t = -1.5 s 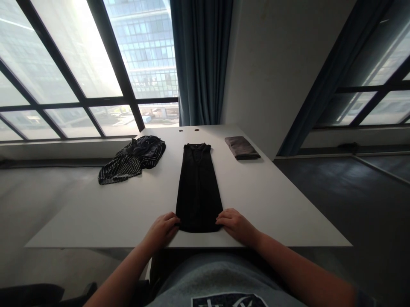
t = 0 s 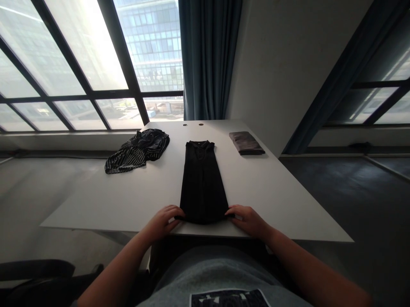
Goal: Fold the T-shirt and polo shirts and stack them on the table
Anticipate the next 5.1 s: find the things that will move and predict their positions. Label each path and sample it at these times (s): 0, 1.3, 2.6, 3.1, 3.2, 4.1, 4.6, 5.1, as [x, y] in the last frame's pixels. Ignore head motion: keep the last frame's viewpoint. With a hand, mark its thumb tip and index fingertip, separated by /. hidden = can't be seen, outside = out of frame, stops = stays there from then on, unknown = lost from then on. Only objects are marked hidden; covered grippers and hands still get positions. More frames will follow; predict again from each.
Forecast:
black polo shirt: [202, 181] [202, 168] [205, 185] [205, 196] [205, 197] [205, 186] [205, 186] [205, 192]
left hand: [179, 220]/[183, 218] [190, 175]/[192, 174] [185, 170]/[185, 167] [190, 152]/[189, 152] [190, 152]/[189, 152] [192, 149]/[190, 142] [190, 159]/[190, 154] [182, 174]/[190, 173]
right hand: [230, 218]/[225, 216] [216, 175]/[212, 170] [220, 170]/[218, 167] [214, 152]/[216, 151] [213, 152]/[215, 151] [213, 147]/[212, 141] [216, 156]/[215, 150] [224, 172]/[215, 173]

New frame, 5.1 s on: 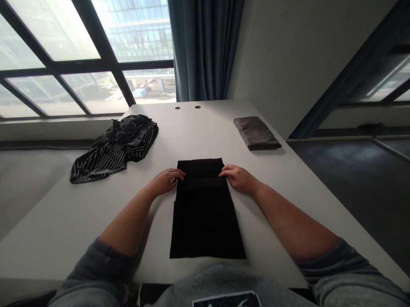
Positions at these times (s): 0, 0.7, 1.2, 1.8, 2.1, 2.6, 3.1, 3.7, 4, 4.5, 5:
black polo shirt: [205, 207] [204, 206] [205, 208] [204, 207] [204, 207] [204, 206] [203, 186] [203, 176] stops
left hand: [173, 182]/[184, 181] [190, 184]/[191, 170] [181, 206]/[188, 191] [173, 248]/[187, 242] [173, 244]/[184, 240] [168, 241]/[184, 231] [173, 196]/[175, 195] [180, 166]/[179, 159] [184, 162]/[182, 162] [177, 166]/[176, 168] [182, 169]/[182, 168]
right hand: [229, 177]/[218, 179] [215, 184]/[210, 170] [224, 217]/[213, 205] [243, 240]/[223, 240] [239, 241]/[223, 240] [237, 236]/[226, 233] [232, 188]/[228, 188] [219, 162]/[219, 157] [218, 161]/[220, 158] [216, 166]/[221, 163] [215, 165]/[215, 162]

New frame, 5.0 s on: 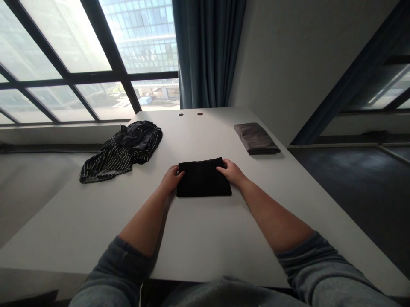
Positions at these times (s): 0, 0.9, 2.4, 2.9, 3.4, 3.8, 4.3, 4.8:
black polo shirt: [203, 178] [201, 179] [255, 133] stops
left hand: [184, 171]/[184, 170] [183, 168]/[177, 161] [189, 172]/[189, 172] [189, 173]/[190, 173] [188, 174]/[190, 174] [174, 169]/[176, 167] [146, 158]/[138, 149] [158, 159]/[158, 156]
right hand: [216, 168]/[216, 165] [214, 170]/[214, 154] [265, 139]/[268, 135] unknown

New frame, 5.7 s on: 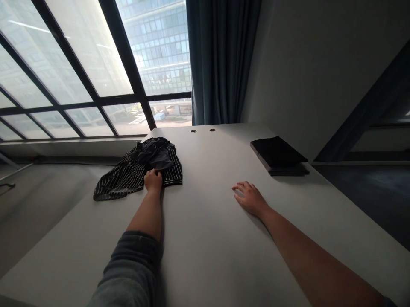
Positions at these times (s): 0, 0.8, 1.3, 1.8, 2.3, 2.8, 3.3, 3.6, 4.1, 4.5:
navy polo shirt with white trim: [156, 157] [196, 184] [200, 195] [197, 207] [221, 231] [211, 238] [211, 251] [212, 248] [210, 245] [215, 252]
left hand: [159, 171]/[158, 169] [231, 241]/[237, 241] [186, 187]/[186, 181] [194, 185]/[192, 188] [200, 197]/[195, 201] [201, 194]/[198, 193] [191, 198]/[189, 190] [191, 197]/[193, 192] [198, 194]/[200, 191] [206, 195]/[207, 193]
right hand: [236, 194]/[232, 189] [242, 186]/[236, 183] [216, 229]/[207, 218] [203, 265]/[207, 267] [237, 203]/[237, 212] [221, 219]/[219, 221] [222, 240]/[218, 245] [209, 197]/[202, 198] [209, 194]/[206, 196] [218, 206]/[215, 207]

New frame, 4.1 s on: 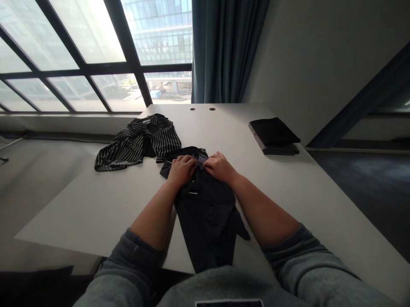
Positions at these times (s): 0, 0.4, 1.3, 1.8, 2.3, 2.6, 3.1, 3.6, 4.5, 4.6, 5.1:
left hand: [195, 168]/[197, 166] [203, 168]/[203, 166] [208, 172]/[208, 172] [208, 175]/[209, 174] [206, 175]/[207, 174] [207, 175]/[208, 174] [209, 174]/[208, 174] [208, 177]/[206, 176] [196, 171]/[201, 168] [194, 169]/[200, 165] [202, 172]/[207, 169]
right hand: [205, 168]/[202, 169] [213, 177]/[211, 178] [212, 173]/[208, 174] [212, 174]/[208, 175] [213, 174]/[208, 173] [214, 173]/[209, 172] [212, 172]/[212, 170] [215, 175]/[210, 172] [219, 166]/[218, 165] [218, 169]/[216, 167] [214, 171]/[210, 172]

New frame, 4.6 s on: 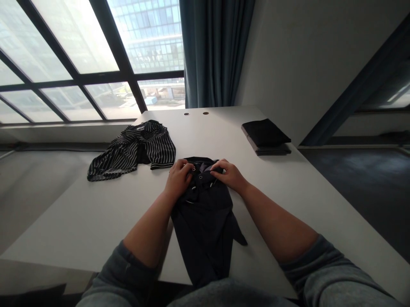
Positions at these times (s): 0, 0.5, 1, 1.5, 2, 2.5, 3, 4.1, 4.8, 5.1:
left hand: [189, 174]/[194, 169] [196, 176]/[201, 173] [204, 178]/[202, 175] [199, 177]/[199, 177] [200, 175]/[199, 173] [201, 174]/[205, 173] [199, 176]/[201, 174] [201, 176]/[201, 174] [202, 181]/[206, 175] [201, 182]/[202, 182]
right hand: [212, 172]/[210, 170] [208, 175]/[203, 176] [208, 174]/[204, 173] [206, 175]/[201, 174] [206, 171]/[204, 173] [206, 171]/[204, 171] [207, 176]/[202, 174] [207, 174]/[205, 173] stops

